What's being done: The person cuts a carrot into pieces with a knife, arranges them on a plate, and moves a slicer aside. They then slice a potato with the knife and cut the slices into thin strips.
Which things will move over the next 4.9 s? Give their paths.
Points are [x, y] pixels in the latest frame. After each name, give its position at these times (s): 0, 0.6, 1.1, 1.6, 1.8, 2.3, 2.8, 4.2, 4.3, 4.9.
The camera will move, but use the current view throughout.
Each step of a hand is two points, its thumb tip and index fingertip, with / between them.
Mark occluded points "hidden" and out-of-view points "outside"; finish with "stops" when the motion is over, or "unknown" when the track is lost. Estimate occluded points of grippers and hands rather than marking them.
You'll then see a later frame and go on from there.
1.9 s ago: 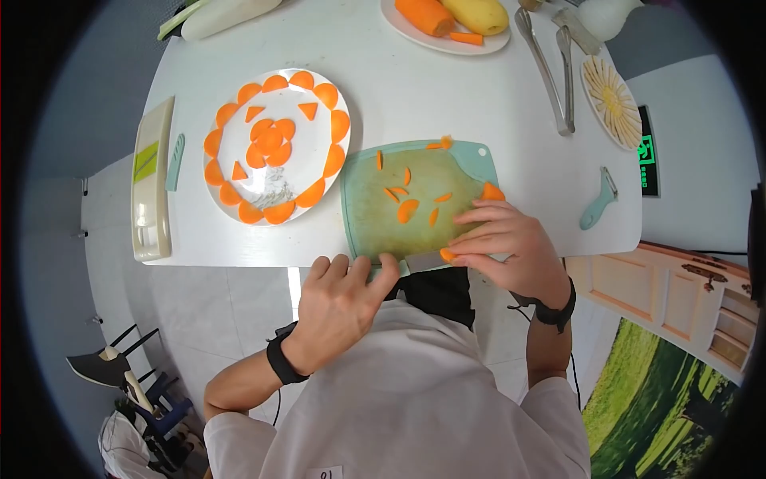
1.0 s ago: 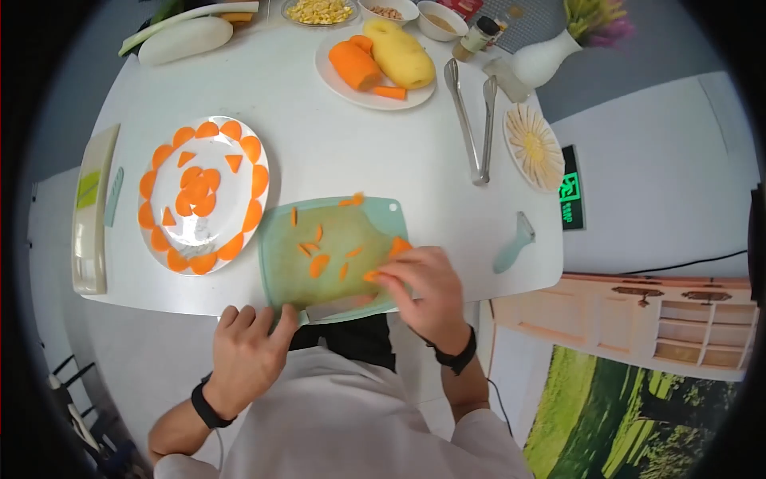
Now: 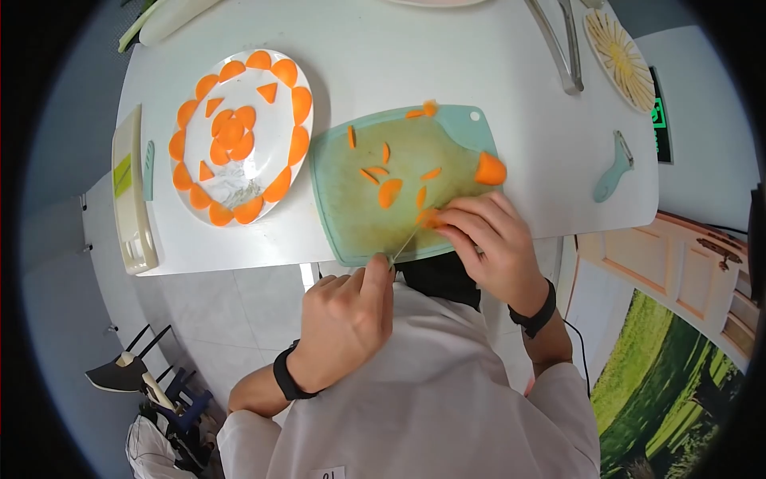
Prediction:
teal-handled knife: [399, 251] [401, 249] [404, 249] [403, 249] [402, 250] [401, 249] [401, 249] [455, 217] [450, 216] [477, 232]
carrot slice trimmed to a triangle: [430, 219] [429, 219] [432, 219] [432, 219] [433, 217] [433, 216] [434, 216] [420, 203] [423, 205] [436, 217]
curved carrot offcut: hidden hidden [423, 215] [423, 215] [423, 215] [423, 215] [423, 215] [436, 166] [431, 165] [409, 169]
left hand: [385, 276]/[382, 271] [382, 275]/[374, 278] [383, 277]/[376, 281] [379, 280]/[373, 283] [378, 281]/[372, 284] [377, 282]/[370, 287] [378, 283]/[369, 288] [433, 193]/[421, 177] [426, 186]/[417, 174] [408, 255]/[422, 241]
right hand: [442, 230]/[445, 216] [443, 229]/[442, 215] [441, 229]/[442, 215] [444, 228]/[443, 216] [447, 228]/[444, 218] [449, 227]/[444, 218] [449, 229]/[445, 220] [447, 230]/[455, 229] [443, 234]/[452, 231] [480, 250]/[484, 242]

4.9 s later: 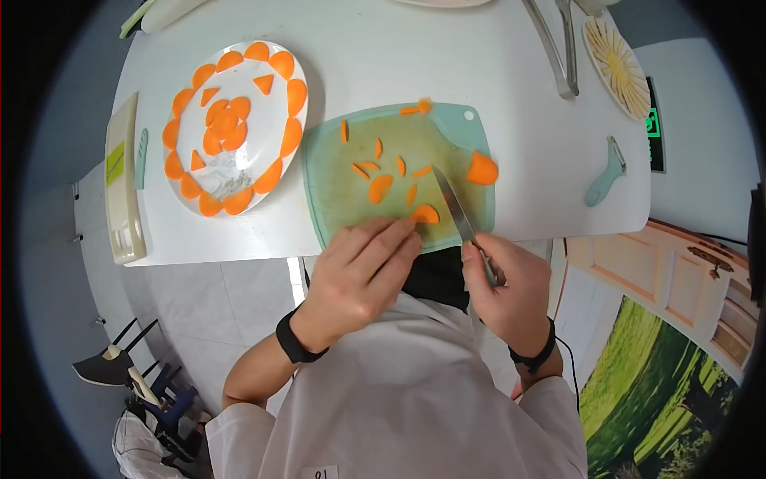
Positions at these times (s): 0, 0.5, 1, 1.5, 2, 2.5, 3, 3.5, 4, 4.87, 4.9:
teal-handled knife: [467, 230] [454, 233] [452, 236] [452, 235] [449, 232] [449, 231] [447, 227] [461, 235] [454, 213] [502, 118] [501, 118]
left hand: [396, 252]/[411, 237] [407, 254]/[423, 228] [409, 255]/[427, 229] [403, 256]/[432, 227] [406, 255]/[431, 227] [408, 256]/[431, 228] [408, 256]/[433, 227] [408, 257]/[429, 229] [408, 206]/[413, 169] [412, 233]/[419, 219] [413, 231]/[419, 219]
right hand: [469, 248]/[473, 241] [459, 255]/[461, 240] [458, 258]/[459, 240] [456, 261]/[459, 243] [456, 265]/[459, 246] [456, 265]/[459, 245] [454, 259]/[456, 239] [464, 262]/[468, 253] [469, 225]/[459, 238] [507, 139]/[505, 110] [509, 141]/[505, 111]

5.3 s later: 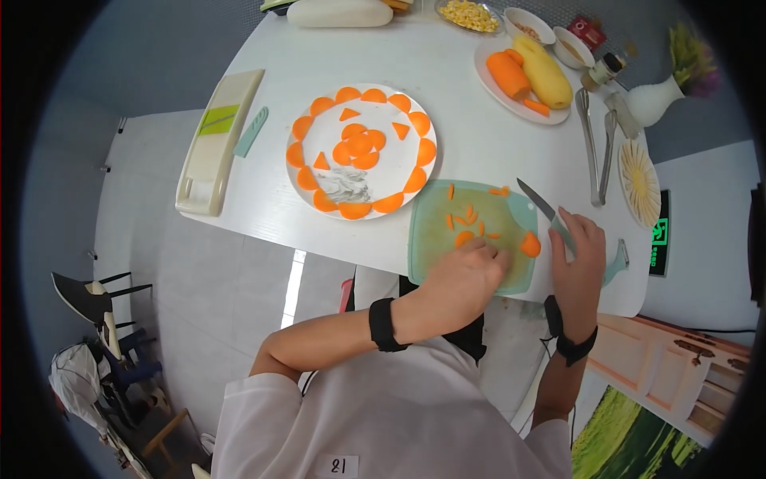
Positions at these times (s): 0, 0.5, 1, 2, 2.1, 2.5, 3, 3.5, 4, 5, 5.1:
carrot slice trimmed to a triangle: hidden [413, 246] [386, 191] [377, 180] [375, 184] [373, 185] [372, 186] [356, 203] stops
thin carrot sliver: [451, 192] [451, 192] [451, 192] [451, 192] [451, 192] [451, 192] [451, 192] [451, 192] [451, 192] [453, 189] [441, 175]
left hand: [487, 275]/[494, 269] [405, 257]/[405, 238] [328, 212]/[328, 202] [289, 198]/[286, 192] [288, 198]/[286, 192] [289, 197]/[287, 192] [285, 192]/[283, 185] [279, 179]/[282, 170] [273, 172]/[283, 163] [259, 168]/[267, 161] [254, 175]/[256, 162]
right hand: [557, 234]/[564, 210] [429, 252]/[420, 232] [396, 195]/[385, 180] [400, 183]/[379, 177] [393, 180]/[385, 181] [386, 177]/[393, 185] [381, 176]/[383, 183] [458, 165]/[452, 158] [437, 161]/[442, 138] [458, 192]/[464, 198] [443, 179]/[450, 185]

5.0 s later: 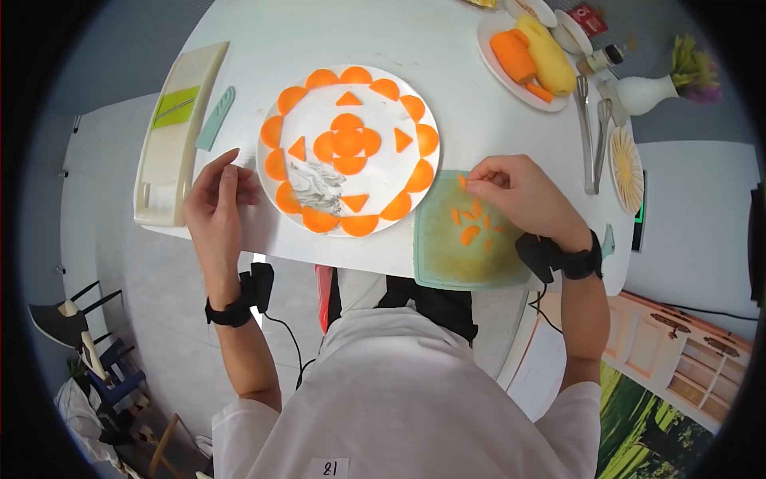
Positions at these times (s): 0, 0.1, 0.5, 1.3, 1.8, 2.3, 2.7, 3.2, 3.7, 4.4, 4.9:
thin carrot sliver: [462, 182] [455, 170] [357, 169] [319, 113] [317, 113] [311, 109] stops
thin carrot sliver: [455, 217] [455, 217] [456, 216] [458, 215] [453, 217] [430, 184] [329, 141] [306, 124] [310, 122] stops
left hand: [230, 166]/[239, 154] [227, 176]/[227, 159] [341, 182]/[344, 164] [308, 114]/[308, 107] [303, 113]/[308, 110] [294, 101]/[298, 92] [307, 144]/[320, 133] [293, 118]/[291, 120] [287, 112]/[288, 113] [284, 120]/[293, 102] [296, 118]/[301, 113]
right hand: [471, 187]/[474, 192] [462, 176]/[464, 181] [369, 174]/[377, 171] [469, 225]/[484, 231] [472, 225]/[478, 232] [443, 181]/[450, 184] [354, 153]/[367, 153] [329, 115]/[330, 107] [321, 111]/[325, 109] [329, 94]/[334, 88] [326, 101]/[329, 101]

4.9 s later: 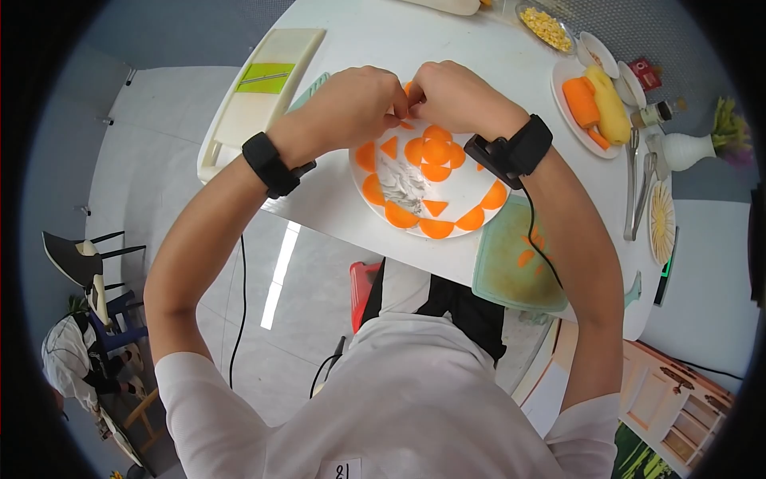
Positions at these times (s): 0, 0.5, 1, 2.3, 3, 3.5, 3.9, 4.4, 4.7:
left hand: [391, 118]/[395, 115] [383, 115]/[393, 107] [389, 117]/[396, 115] [368, 89]/[373, 83] [337, 137]/[332, 129] [478, 283]/[492, 269] [511, 255]/[524, 241] [507, 262]/[513, 247] [511, 261]/[512, 248]
right hand: [419, 109]/[421, 110] [421, 117]/[420, 111] [416, 125]/[417, 117] [439, 99]/[437, 98] [521, 127]/[518, 122] [550, 253]/[545, 244] [549, 235]/[545, 230] [546, 245]/[548, 240] [545, 251]/[550, 243]

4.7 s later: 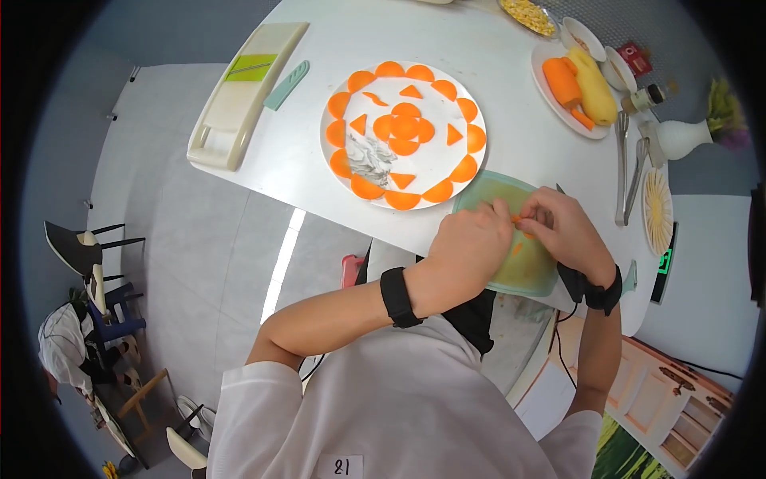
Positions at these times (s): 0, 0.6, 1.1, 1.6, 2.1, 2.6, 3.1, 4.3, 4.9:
thin carrot sliver: [517, 220] [521, 221] [410, 166] [389, 160] [371, 154] stops
left hand: [487, 238]/[487, 223] [485, 237]/[485, 221] [344, 153]/[340, 146] [347, 155]/[351, 147] [352, 140]/[347, 141] [352, 145]/[351, 144] [347, 146]/[353, 141] [338, 135]/[339, 130] [358, 152]/[359, 147]
right hand: [523, 227]/[530, 219] [537, 222]/[542, 218] [426, 166]/[434, 161] [403, 165]/[396, 153] [397, 156]/[398, 154] [393, 152]/[390, 145] [397, 149]/[394, 151] [439, 206]/[437, 205] [403, 203]/[397, 181]

